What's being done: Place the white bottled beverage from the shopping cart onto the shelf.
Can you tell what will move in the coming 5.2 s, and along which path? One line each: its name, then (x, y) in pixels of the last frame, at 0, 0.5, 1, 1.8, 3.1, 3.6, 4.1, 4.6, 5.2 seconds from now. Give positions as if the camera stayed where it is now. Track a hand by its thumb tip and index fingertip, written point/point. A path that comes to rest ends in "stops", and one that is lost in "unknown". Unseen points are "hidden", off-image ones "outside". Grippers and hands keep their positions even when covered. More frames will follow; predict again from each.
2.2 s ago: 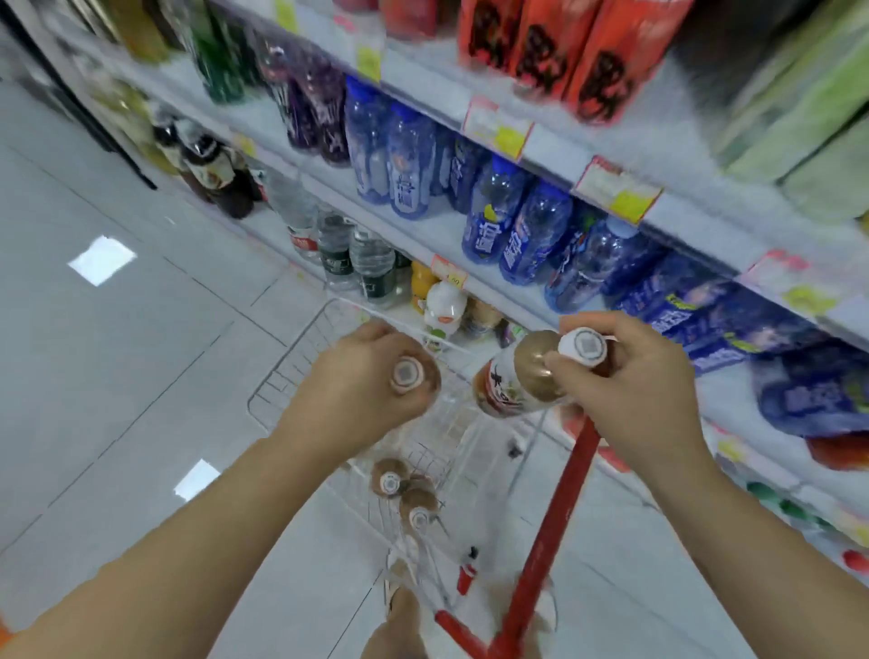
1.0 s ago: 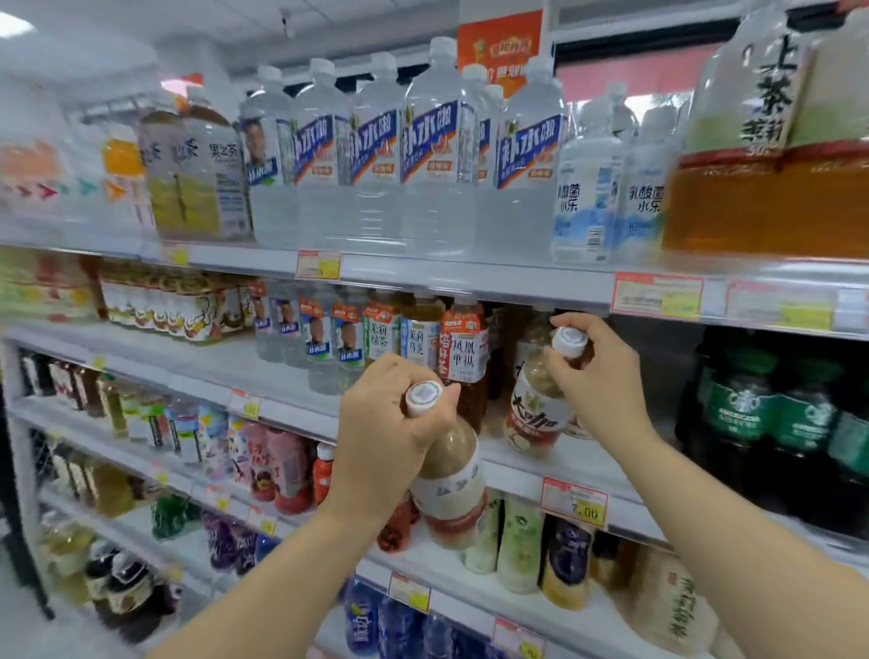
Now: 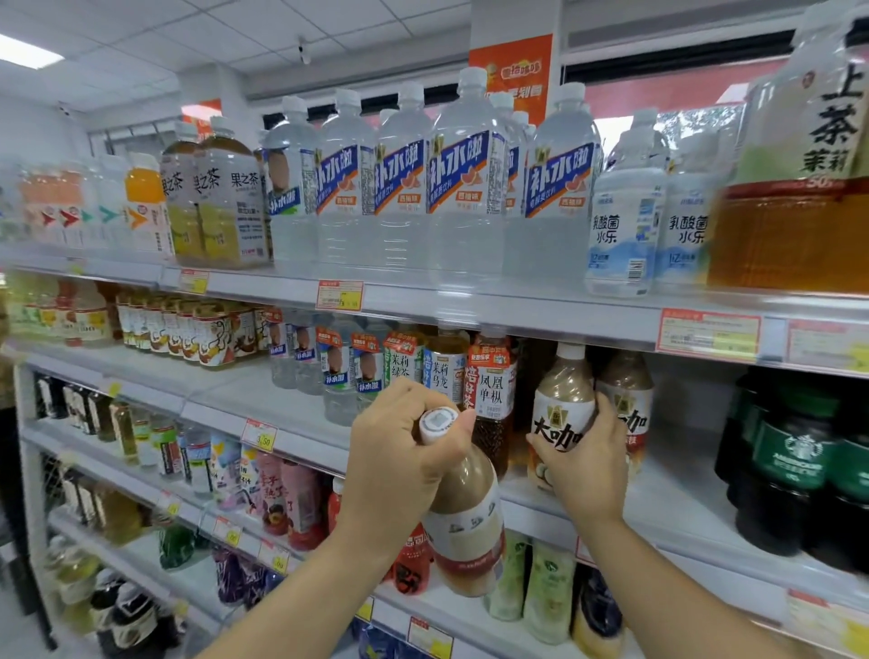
white-labelled coconut latte bottle: (460, 505) (625, 501) (659, 437) (628, 435) hidden hidden hidden hidden hidden
left hand: (468, 412)/(463, 425) (652, 411)/(632, 421) (567, 470)/(559, 415) (572, 514)/(567, 442) outside outside outside outside outside
right hand: (530, 433)/(598, 391) (563, 577)/(625, 463) (635, 473)/(666, 406) (607, 480)/(645, 415) outside outside outside outside outside

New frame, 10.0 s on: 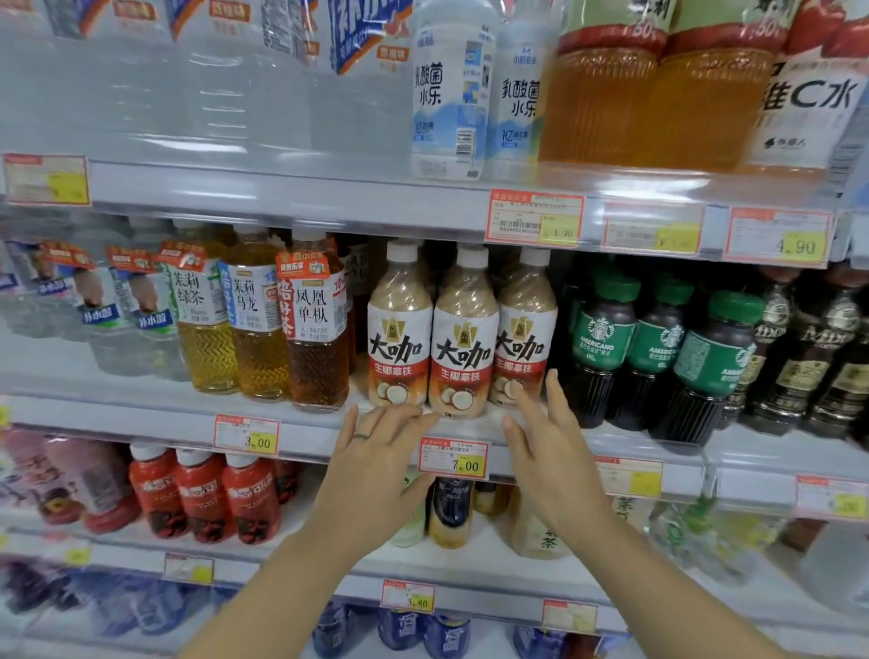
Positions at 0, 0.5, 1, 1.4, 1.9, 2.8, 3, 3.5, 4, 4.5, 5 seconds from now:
white-labelled coconut latte bottle: (524, 330) (520, 316) (518, 312) (518, 312) (518, 312) (518, 312) (518, 312) (518, 312) hidden hidden hidden
white-labelled coconut latte bottle: hidden hidden hidden outside outside outside outside (543, 611) (599, 359) (567, 344) (565, 346)
left hand: (430, 477)/(434, 414) (430, 475)/(433, 417) (377, 496)/(390, 457) outside outside outside outside/(245, 628) (566, 658)/(523, 526) (600, 400)/(552, 333) (583, 375)/(516, 325) (521, 391)/(486, 339)
right hand: (505, 413)/(515, 366) (500, 377)/(523, 335) (464, 475)/(450, 443) outside outside outside outside (555, 523)/(530, 429) (668, 474)/(643, 430) (669, 466)/(642, 435) (557, 397)/(559, 345)

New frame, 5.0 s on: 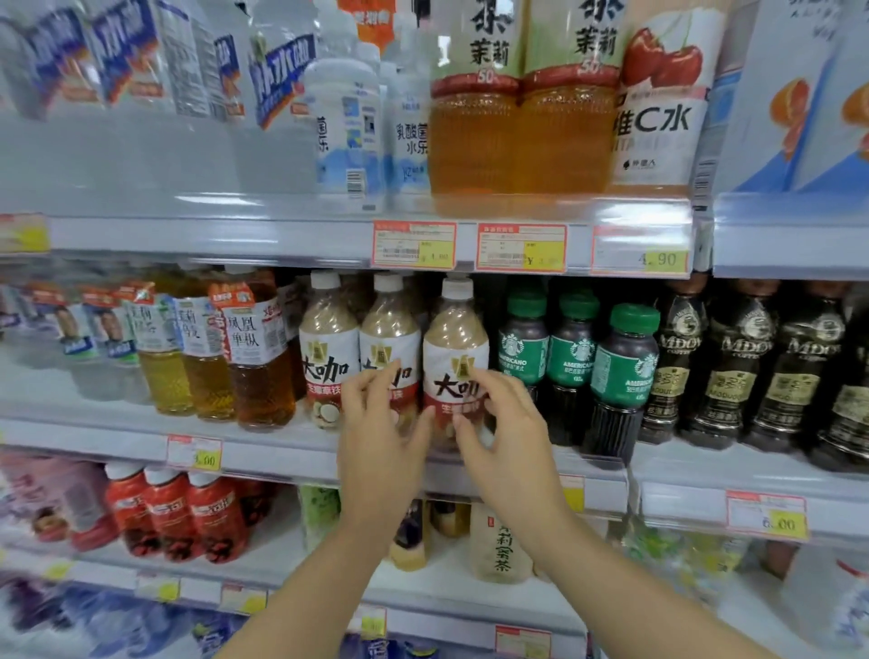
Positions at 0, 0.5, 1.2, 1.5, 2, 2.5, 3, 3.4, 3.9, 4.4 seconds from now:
white-labelled coconut latte bottle: (455, 360) (447, 355) (438, 355) (438, 355) (437, 354) (449, 347) stops
green-capped Starbucks coffee bottle: (621, 379) (621, 379) (621, 379) (621, 379) (621, 379) (621, 379) (619, 380) (621, 380) (638, 386) (460, 398)
left hand: (431, 405)/(397, 356) (388, 411)/(354, 337) (390, 414)/(368, 324) (389, 410)/(363, 321) (396, 421)/(380, 326) (398, 420)/(381, 326) (510, 387)/(528, 316) (526, 368)/(531, 296) (592, 446)/(597, 364) (478, 463)/(454, 387)
right hand: (455, 410)/(461, 359) (429, 400)/(485, 354) (435, 374)/(424, 303) (435, 376)/(420, 301) (436, 365)/(422, 302) (427, 378)/(411, 310) (588, 399)/(647, 335) (597, 399)/(651, 335) (610, 425)/(678, 336) (558, 396)/(601, 346)

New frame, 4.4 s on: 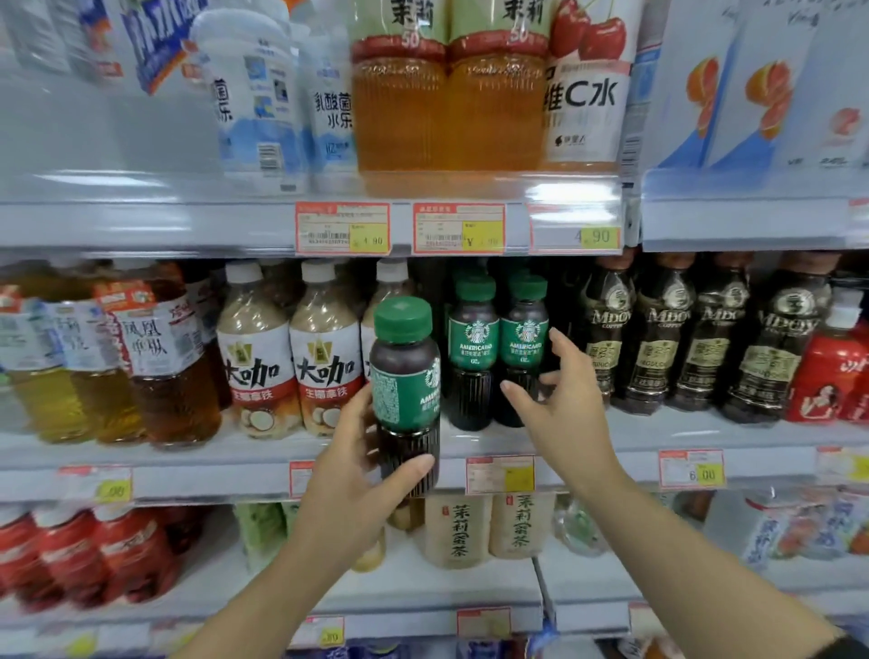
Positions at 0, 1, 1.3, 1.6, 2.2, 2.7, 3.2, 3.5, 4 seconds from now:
green-capped Starbucks coffee bottle: (406, 391) (458, 385) (546, 355) (554, 344) (522, 348) (522, 348) (515, 350) stops
green-capped Starbucks coffee bottle: (521, 348) (520, 311) (520, 311) (520, 311) hidden hidden hidden hidden hidden
dark MDOY coffee bottle: (778, 341) (778, 341) (778, 341) (778, 341) (778, 341) (778, 341) (778, 341) (778, 341) (823, 342)
left hand: (430, 458)/(400, 382) (474, 452)/(451, 372) (557, 426)/(539, 339) (479, 380)/(460, 320) (489, 374)/(453, 302) (488, 372)/(459, 303) (639, 382)/(651, 334) (661, 373)/(664, 305) (833, 401)/(826, 318)
right hand: (504, 379)/(542, 327) (530, 355)/(542, 314) (528, 402)/(539, 343) (534, 368)/(557, 313) (513, 397)/(529, 342) (510, 395)/(527, 340) (753, 347)/(745, 332) (771, 343)/(800, 275) (815, 354)/(847, 301)

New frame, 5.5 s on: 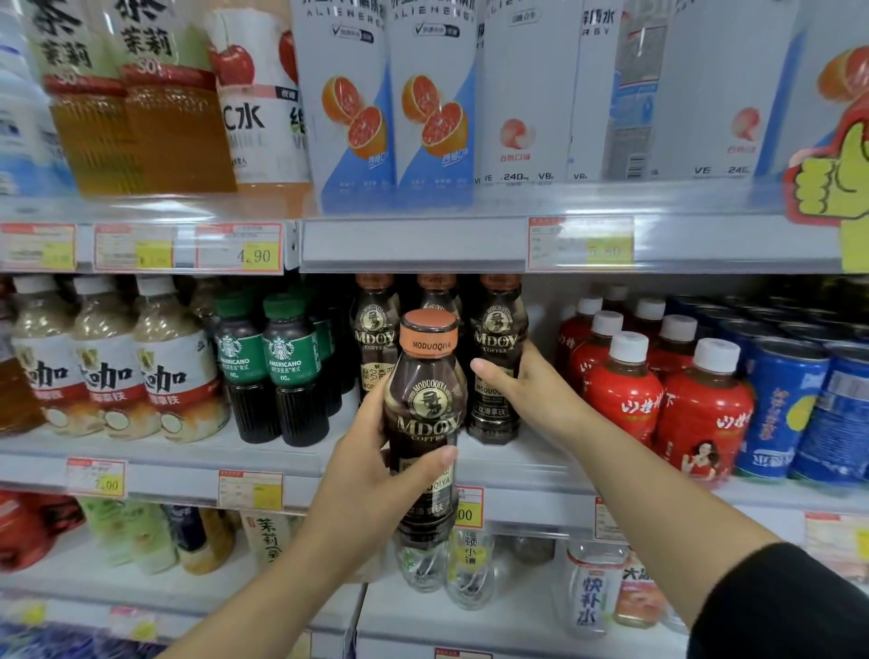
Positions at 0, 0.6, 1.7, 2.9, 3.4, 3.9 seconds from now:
dark MDOY coffee bottle: (425, 424) (429, 424) (420, 423) (427, 427) (561, 380) (561, 368)
left hand: (456, 450)/(442, 376) (458, 449)/(441, 374) (448, 433)/(430, 379) (462, 448)/(441, 380) (590, 424)/(563, 314) (484, 393)/(494, 352)
right hand: (470, 361)/(477, 331) (460, 358)/(472, 333) (522, 289)/(484, 305) (478, 331)/(516, 290) (554, 405)/(588, 273) (550, 373)/(579, 278)

